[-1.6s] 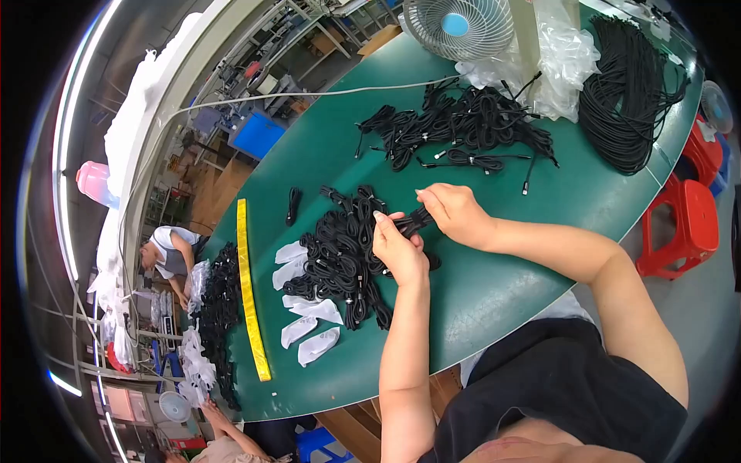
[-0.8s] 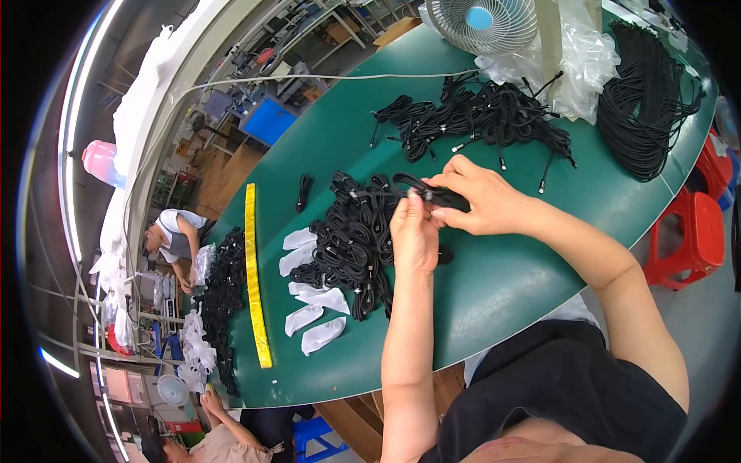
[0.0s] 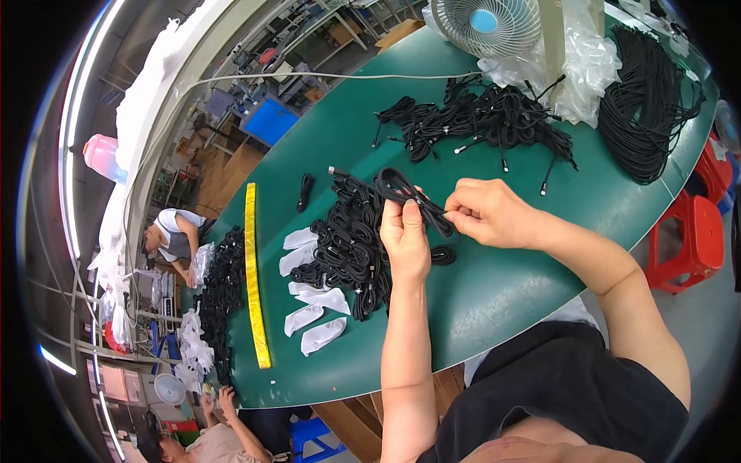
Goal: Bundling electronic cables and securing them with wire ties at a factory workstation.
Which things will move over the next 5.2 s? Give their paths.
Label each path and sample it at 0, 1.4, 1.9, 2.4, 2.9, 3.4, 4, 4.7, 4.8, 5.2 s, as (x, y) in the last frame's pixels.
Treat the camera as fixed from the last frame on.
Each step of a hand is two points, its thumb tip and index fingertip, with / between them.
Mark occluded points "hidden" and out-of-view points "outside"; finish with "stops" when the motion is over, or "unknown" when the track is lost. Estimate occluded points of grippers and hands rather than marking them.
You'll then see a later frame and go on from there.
black coiled cable: (413, 201) (428, 206) (452, 216) (445, 220) (436, 233) (456, 219) hidden hidden hidden hidden
black coiled cable: hidden hidden hidden hidden hidden hidden (510, 123) (425, 198) (420, 197) (412, 196)
left hand: (410, 203)/(414, 192) (445, 208)/(433, 196) (458, 227)/(446, 204) (463, 227)/(451, 211) (389, 208)/(429, 219) (438, 200)/(443, 219) (338, 208)/(359, 194) (424, 201)/(440, 186) (424, 199)/(428, 184) (411, 197)/(420, 183)
right hand: (453, 219)/(457, 213) (474, 229)/(467, 210) (501, 203)/(493, 198) (486, 213)/(481, 206) (457, 220)/(447, 197) (457, 197)/(467, 212) (509, 130)/(507, 121) (462, 199)/(456, 184) (463, 202)/(458, 191) (459, 205)/(460, 195)

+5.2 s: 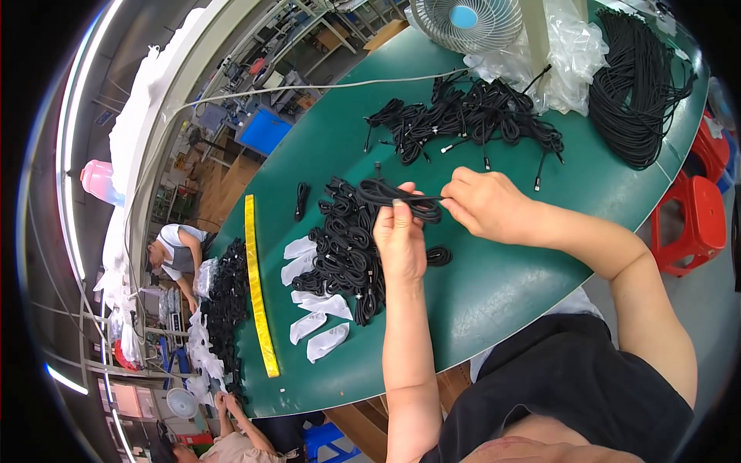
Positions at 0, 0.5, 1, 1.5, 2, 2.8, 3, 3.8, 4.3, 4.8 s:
black coiled cable: (401, 200) (419, 199) (441, 212) (444, 204) (436, 210) (435, 217) (453, 213) hidden hidden hidden
black coiled cable: hidden hidden hidden hidden hidden hidden hidden (437, 141) (414, 182) (388, 203)
left hand: (400, 202)/(408, 187) (409, 199)/(430, 184) (433, 211)/(430, 200) (443, 214)/(439, 198) (424, 201)/(437, 211) (413, 200)/(439, 200) (437, 199)/(457, 205) (389, 204)/(403, 198) (399, 200)/(403, 187) (381, 205)/(367, 208)
right hand: (449, 206)/(449, 196) (446, 221)/(439, 209) (464, 227)/(438, 195) (445, 187)/(441, 186) (475, 199)/(471, 194) (449, 185)/(448, 165) (447, 169)/(431, 173) (436, 160)/(433, 157) (426, 169)/(415, 180) (436, 166)/(439, 158)

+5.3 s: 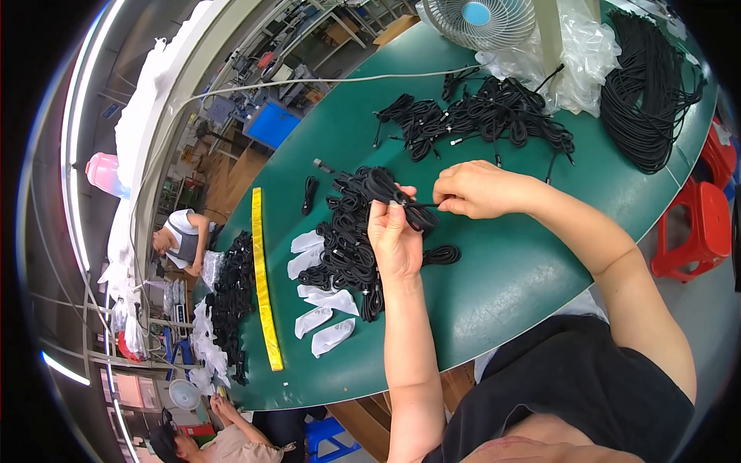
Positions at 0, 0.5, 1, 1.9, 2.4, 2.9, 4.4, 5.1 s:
black coiled cable: (399, 201) (396, 198) (426, 200) (408, 204) (395, 194) (381, 202) (403, 196) (445, 199)
left hand: (395, 204)/(391, 188) (397, 203)/(390, 185) (411, 197)/(429, 196) (382, 203)/(405, 187) (374, 203)/(372, 187) (371, 209)/(370, 195) (359, 208)/(373, 187) (414, 207)/(434, 188)
right hand: (444, 206)/(443, 197) (437, 208)/(441, 200) (438, 167)/(429, 142) (431, 222)/(427, 209) (435, 182)/(431, 173) (432, 200)/(432, 191) (428, 191)/(423, 163) (444, 156)/(430, 149)

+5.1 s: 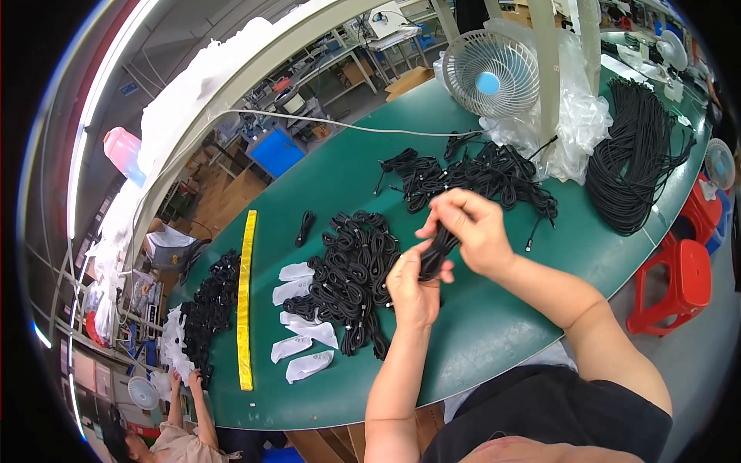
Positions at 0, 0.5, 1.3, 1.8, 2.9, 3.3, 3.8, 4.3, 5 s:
black coiled cable: (438, 249) (451, 237) hidden hidden hidden hidden hidden hidden hidden
black coiled cable: hidden hidden (443, 189) (408, 216) (393, 311) (391, 313) (377, 309) (384, 307) (399, 312)
left hand: (409, 252)/(428, 239) (428, 248)/(455, 252) outside (411, 299)/(414, 290) (388, 318)/(396, 292) (377, 317)/(393, 294) (357, 315)/(374, 291) (371, 316)/(380, 288) (392, 320)/(396, 292)
right hand: (442, 211)/(431, 203) (450, 182)/(437, 198) (446, 197)/(441, 187) (414, 230)/(413, 200) (444, 288)/(440, 289) (440, 287)/(429, 285) (438, 262)/(426, 269) (443, 294)/(441, 285) (443, 310)/(442, 303)

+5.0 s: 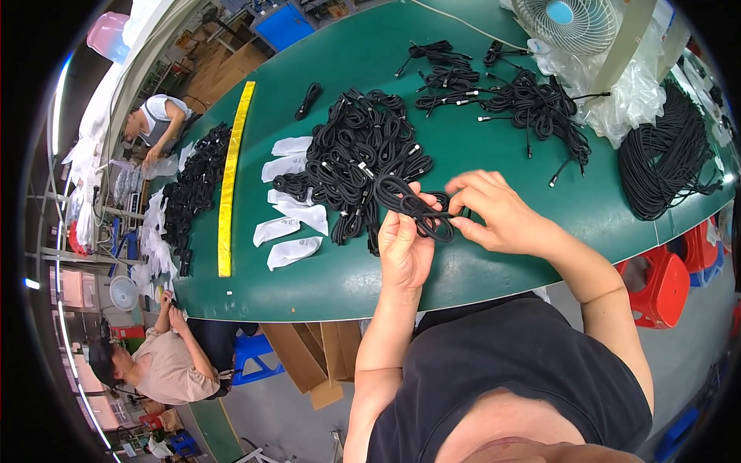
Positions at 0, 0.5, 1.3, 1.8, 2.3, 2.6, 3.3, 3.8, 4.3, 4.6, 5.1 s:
black coiled cable: (413, 210) (433, 204) (409, 203) (415, 204) (420, 209) (421, 208) (416, 202) (414, 202) (456, 235) (456, 251) (463, 225)
left hand: (405, 217)/(412, 186) (439, 218)/(438, 188) (394, 203)/(409, 187) (393, 200)/(413, 189) (401, 206)/(417, 193) (413, 210)/(418, 192) (401, 202)/(416, 183) (400, 205)/(412, 183) (465, 246)/(452, 216) (469, 258)/(460, 235) (469, 235)/(465, 217)
right hand: (460, 219)/(462, 211) (452, 224)/(455, 216) (471, 241)/(469, 219) (479, 238)/(451, 194) (466, 224)/(461, 206) (477, 194)/(475, 171) (480, 219)/(482, 192) (459, 265)/(458, 237) (481, 227)/(479, 210) (488, 249)/(490, 239) (469, 223)/(468, 179)

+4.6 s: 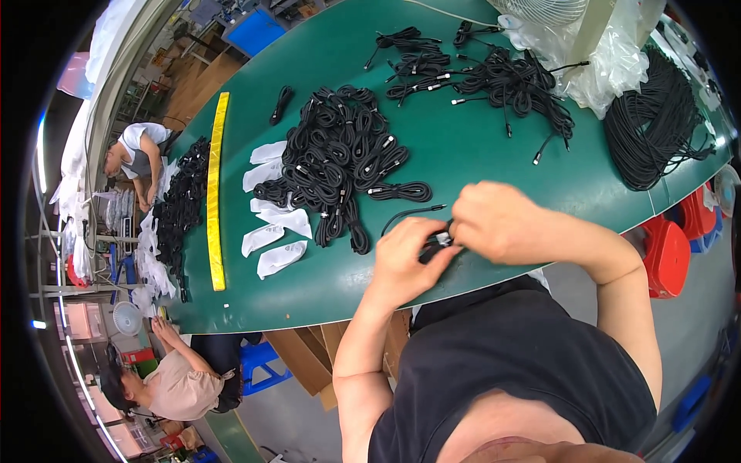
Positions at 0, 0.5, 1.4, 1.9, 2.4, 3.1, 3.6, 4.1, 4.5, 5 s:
black coiled cable: (438, 242) (443, 214) (431, 208) (428, 218) (426, 224) (446, 235) (456, 246) (475, 267) (435, 220) (429, 217)
left hand: (452, 248)/(440, 225) (450, 224)/(445, 205) (408, 197)/(435, 197) (405, 208)/(442, 211) (397, 216)/(439, 221) (446, 256)/(462, 239) (456, 269)/(464, 263) (470, 294)/(476, 283) (446, 241)/(443, 242) (443, 232)/(445, 240)
right hand: (471, 237)/(472, 227) (447, 212)/(442, 166) (454, 238)/(453, 229) (440, 201)/(438, 179) (456, 194)/(447, 186) (467, 228)/(452, 225) (480, 258)/(479, 249) (470, 241)/(473, 238) (480, 211)/(481, 223) (475, 211)/(477, 202)

